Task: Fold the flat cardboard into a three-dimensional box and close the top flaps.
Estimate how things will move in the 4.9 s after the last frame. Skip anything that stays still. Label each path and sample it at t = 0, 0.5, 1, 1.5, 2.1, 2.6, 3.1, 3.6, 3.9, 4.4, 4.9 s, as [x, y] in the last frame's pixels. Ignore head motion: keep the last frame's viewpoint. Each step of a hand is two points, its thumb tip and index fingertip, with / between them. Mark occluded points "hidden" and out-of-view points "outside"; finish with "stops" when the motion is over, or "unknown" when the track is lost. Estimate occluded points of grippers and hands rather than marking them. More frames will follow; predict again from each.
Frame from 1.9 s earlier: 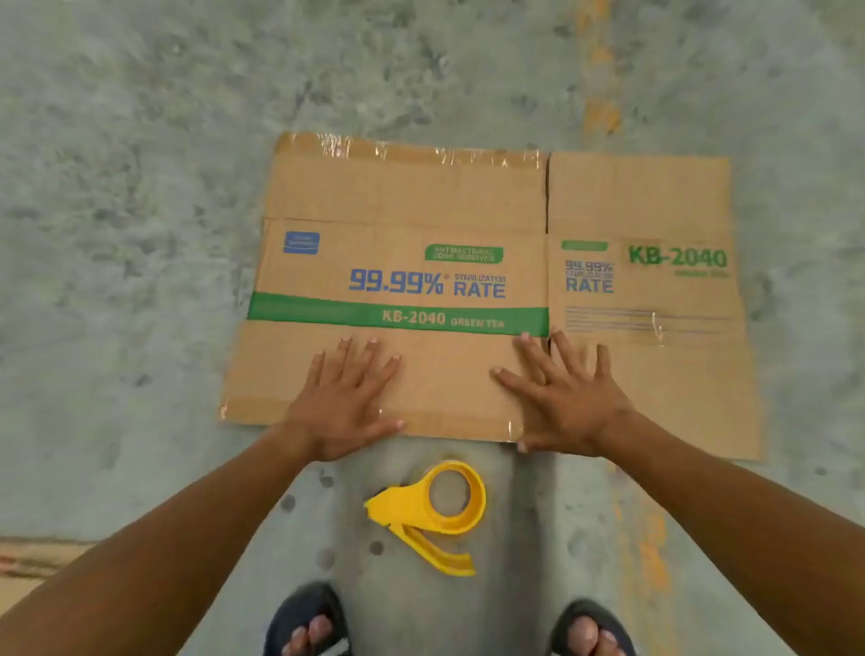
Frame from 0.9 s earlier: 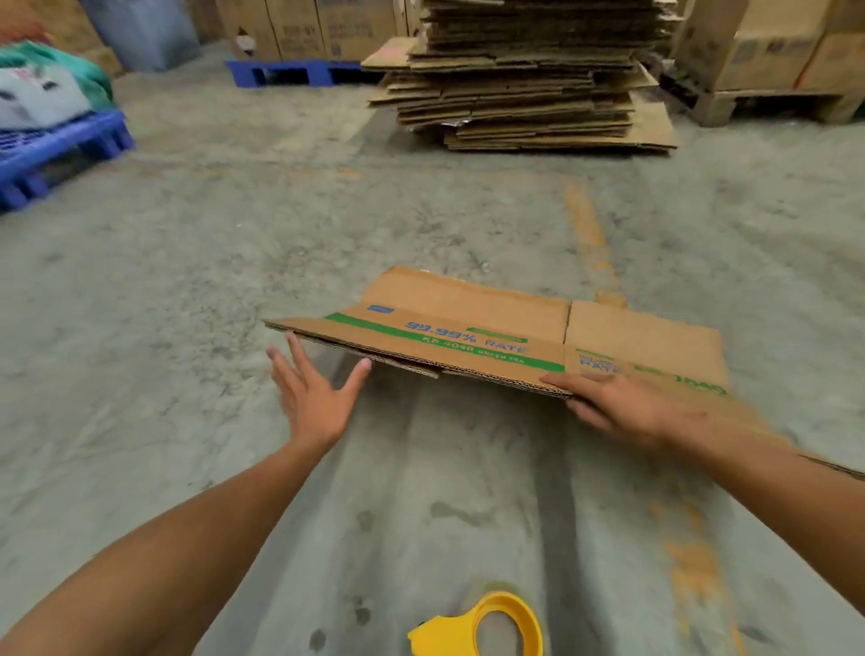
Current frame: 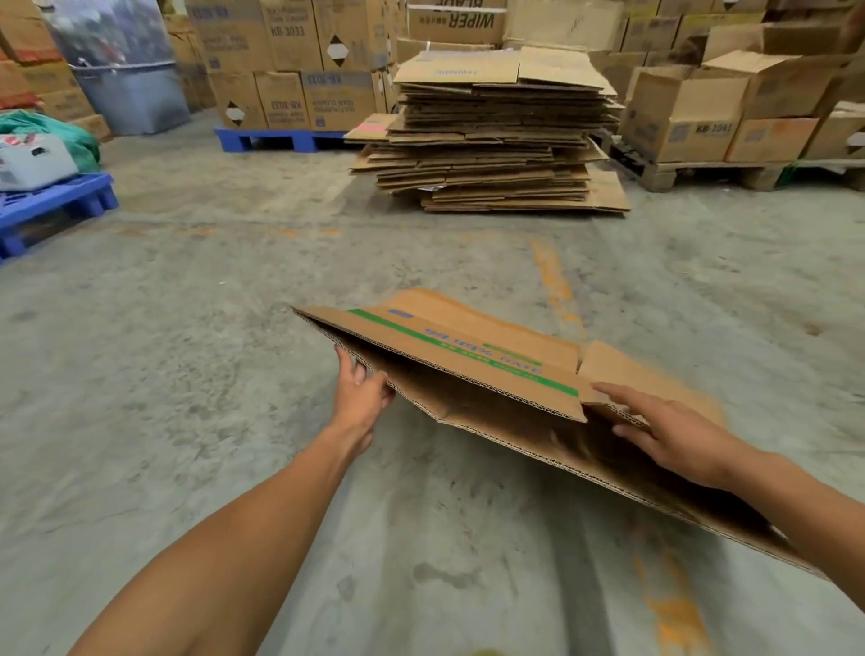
brown cardboard box with green stripe: [541, 406] [598, 305] [539, 237] [528, 286] [494, 301] [492, 298] [479, 299] [487, 324] [488, 312] [469, 340] [486, 343]
left hand: [389, 378]/[341, 346] [403, 286]/[362, 244] [299, 204]/[323, 163] [312, 216]/[322, 178] [303, 246]/[331, 216] [353, 243]/[350, 217] [406, 305]/[380, 261] [429, 373]/[402, 356] [428, 371]/[405, 356] [426, 250]/[416, 318] [397, 325]/[402, 274]
right hand: [615, 426]/[594, 385] [705, 261]/[701, 228] [698, 170]/[716, 135] [666, 260]/[649, 197] [659, 188]/[684, 176] [623, 248]/[635, 232] [511, 233]/[517, 245] [536, 329]/[522, 328] [504, 195]/[508, 162] [497, 288]/[535, 329] [510, 241]/[534, 300]

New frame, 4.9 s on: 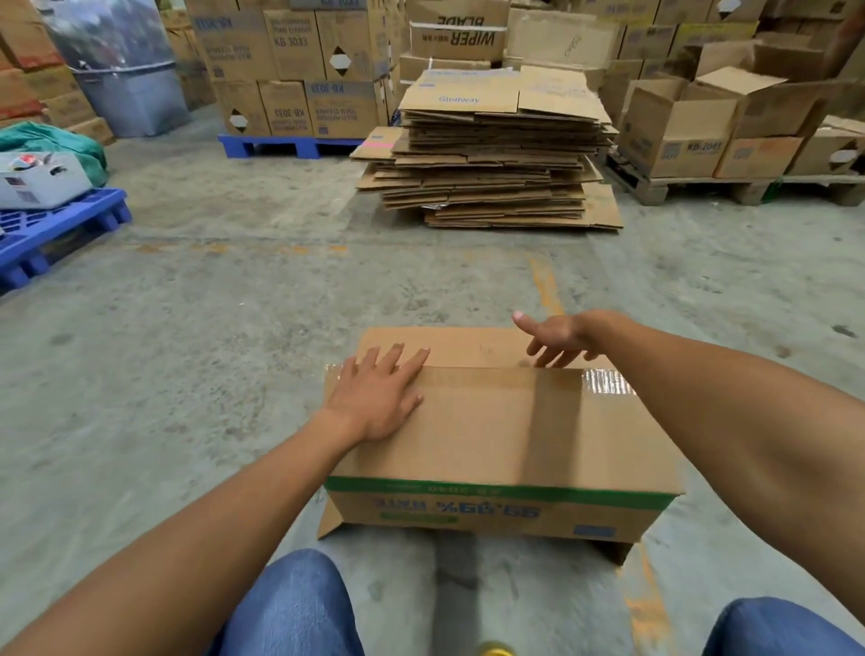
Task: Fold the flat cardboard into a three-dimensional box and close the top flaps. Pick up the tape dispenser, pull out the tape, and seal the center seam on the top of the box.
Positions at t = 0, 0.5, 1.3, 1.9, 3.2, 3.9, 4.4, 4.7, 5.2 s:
brown cardboard box with green stripe: [497, 430] [480, 430] [446, 453] [494, 484] [513, 495] [506, 502] stops
yellow tape dispenser with clear tape: [496, 649] [496, 649] [496, 649] [496, 649] outside [534, 503] [596, 475] [608, 479] [620, 488]
left hand: [422, 391]/[424, 345] [408, 416]/[406, 384] [393, 451]/[385, 415] [445, 492]/[432, 444] [458, 498]/[441, 450] [436, 430]/[441, 425] [528, 408]/[535, 447] [547, 430]/[549, 453] [570, 435]/[572, 456]
right hand: [513, 316]/[532, 358] [521, 393]/[526, 363] [484, 430]/[486, 401] [537, 467]/[539, 434] outside [526, 440]/[498, 422] [597, 404]/[555, 391] [600, 393]/[573, 421] [605, 398]/[581, 441]

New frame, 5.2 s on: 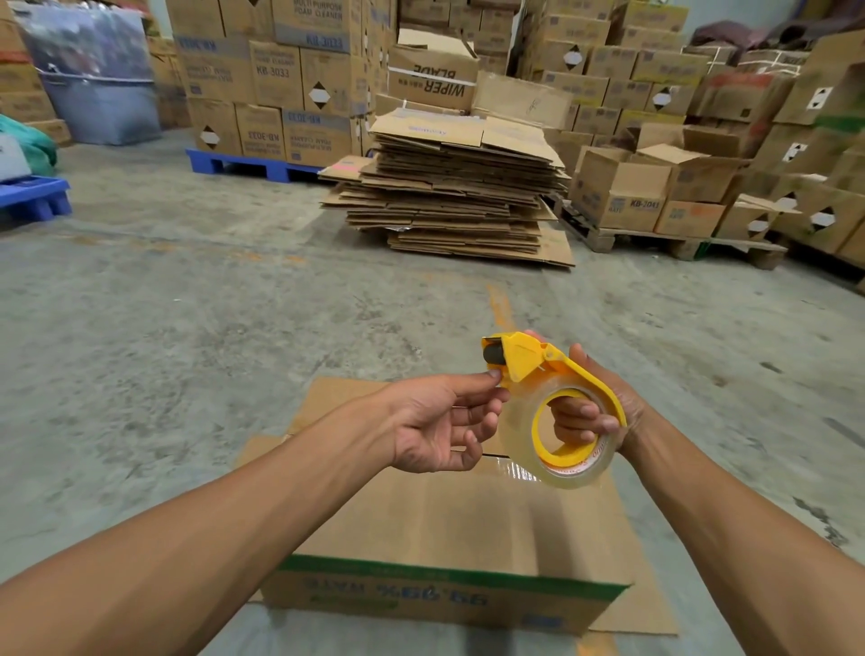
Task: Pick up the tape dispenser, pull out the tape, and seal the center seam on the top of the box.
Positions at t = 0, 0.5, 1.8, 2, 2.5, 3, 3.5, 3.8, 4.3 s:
yellow tape dispenser with clear tape: [556, 406] [561, 403] [559, 433] [513, 448] [409, 419] [385, 429] stops
left hand: [508, 381]/[509, 405] [521, 386]/[517, 398] [403, 433]/[408, 432] [362, 439]/[367, 444] [299, 409]/[296, 418] [285, 430]/[281, 438] [288, 439]/[287, 443] [284, 433]/[277, 450] [276, 422]/[265, 392]
right hand: [547, 350]/[519, 383] [553, 346]/[550, 403] [558, 380]/[507, 372] [494, 416]/[459, 404] [374, 408]/[360, 394] [354, 425]/[338, 414] stops

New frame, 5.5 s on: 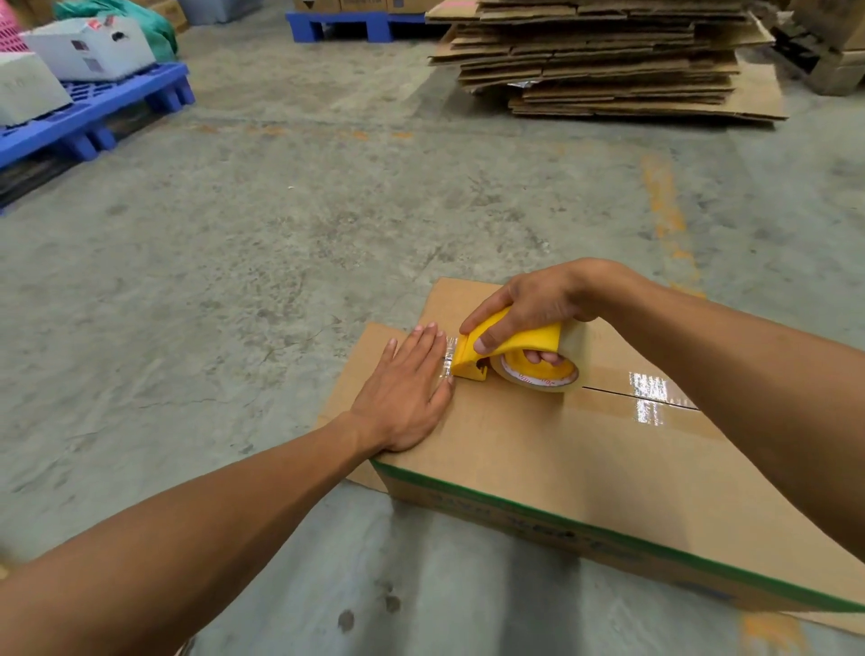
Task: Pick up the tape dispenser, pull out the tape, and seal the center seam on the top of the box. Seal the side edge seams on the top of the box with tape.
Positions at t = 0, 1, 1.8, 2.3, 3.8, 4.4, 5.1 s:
yellow tape dispenser with clear tape: [520, 352] [703, 393] outside outside outside outside outside
left hand: [450, 375]/[441, 329] [464, 378]/[449, 323] [615, 413]/[606, 356] [781, 456]/[775, 386] [830, 470]/[808, 402] outside/[810, 472] outside
right hand: [481, 352]/[461, 333] [662, 392]/[623, 367] outside/[817, 405] outside/[845, 409] outside outside outside

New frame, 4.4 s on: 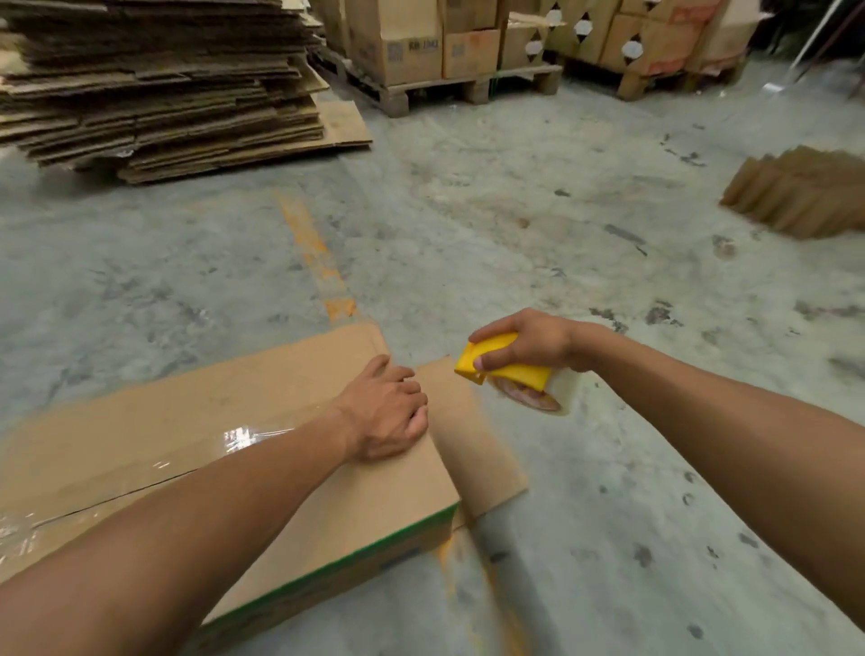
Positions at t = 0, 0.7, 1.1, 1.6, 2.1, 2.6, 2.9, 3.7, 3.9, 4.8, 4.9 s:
yellow tape dispenser with clear tape: [516, 372] [435, 332] [458, 313] [486, 315] [494, 319] [461, 359] [547, 420] [416, 400] [408, 404] [395, 403] [395, 404]
left hand: [428, 408]/[411, 417] [361, 281]/[364, 327] [375, 304]/[373, 317] [393, 298]/[390, 314] [394, 292]/[411, 318] [380, 353]/[379, 356] [332, 382]/[333, 378] [365, 297]/[367, 302] [357, 304]/[361, 309] [358, 316]/[364, 319] [358, 316]/[364, 319]
right hand: [475, 363]/[467, 338] [426, 270]/[393, 269] [449, 246]/[409, 243] [480, 247]/[431, 244] [486, 253]/[438, 249] [440, 307]/[410, 294] [511, 372]/[480, 350] [376, 363]/[395, 335] [367, 368]/[384, 338] [352, 366]/[372, 337] [353, 366]/[371, 338]

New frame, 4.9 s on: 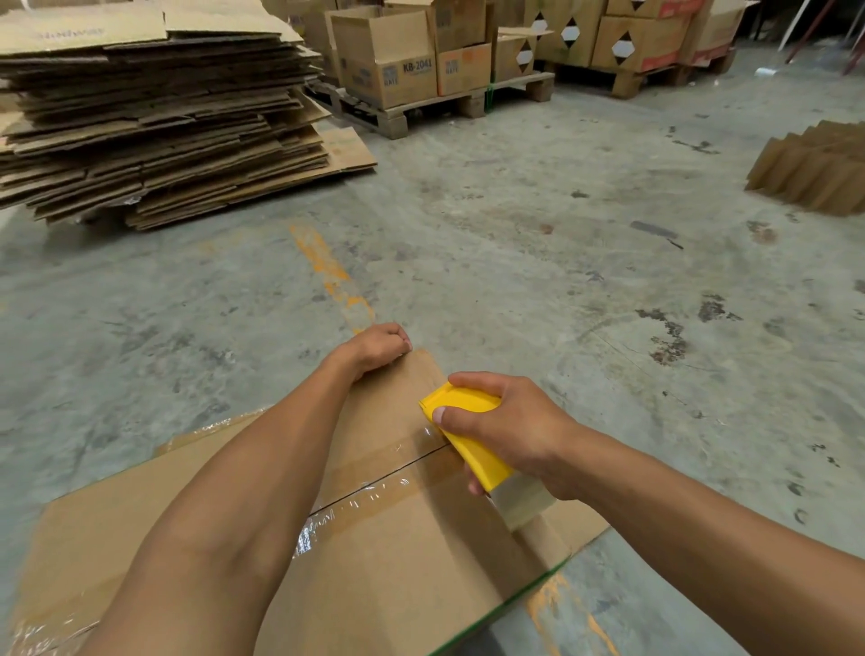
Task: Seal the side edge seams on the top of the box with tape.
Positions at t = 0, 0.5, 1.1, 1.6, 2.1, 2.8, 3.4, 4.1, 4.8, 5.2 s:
yellow tape dispenser with clear tape: [482, 448] [483, 450] [488, 456] [590, 608] [594, 615] [625, 605] [602, 591] [651, 578] [662, 559] [652, 512]
left hand: [405, 346]/[411, 349] [407, 332]/[415, 348] [431, 382]/[450, 354] [428, 395]/[448, 360] [513, 481]/[535, 459] [481, 424]/[508, 397] [482, 426]/[508, 395] [522, 490]/[529, 436] [532, 479]/[511, 474] [539, 474]/[524, 421]
right hand: [431, 409]/[440, 372] [428, 412]/[439, 373] [434, 410]/[450, 394] [523, 553]/[517, 499] [528, 556]/[520, 501] [567, 561]/[551, 507] [550, 553]/[534, 504] [584, 549]/[597, 544] [594, 522]/[603, 517] [588, 468]/[584, 443]

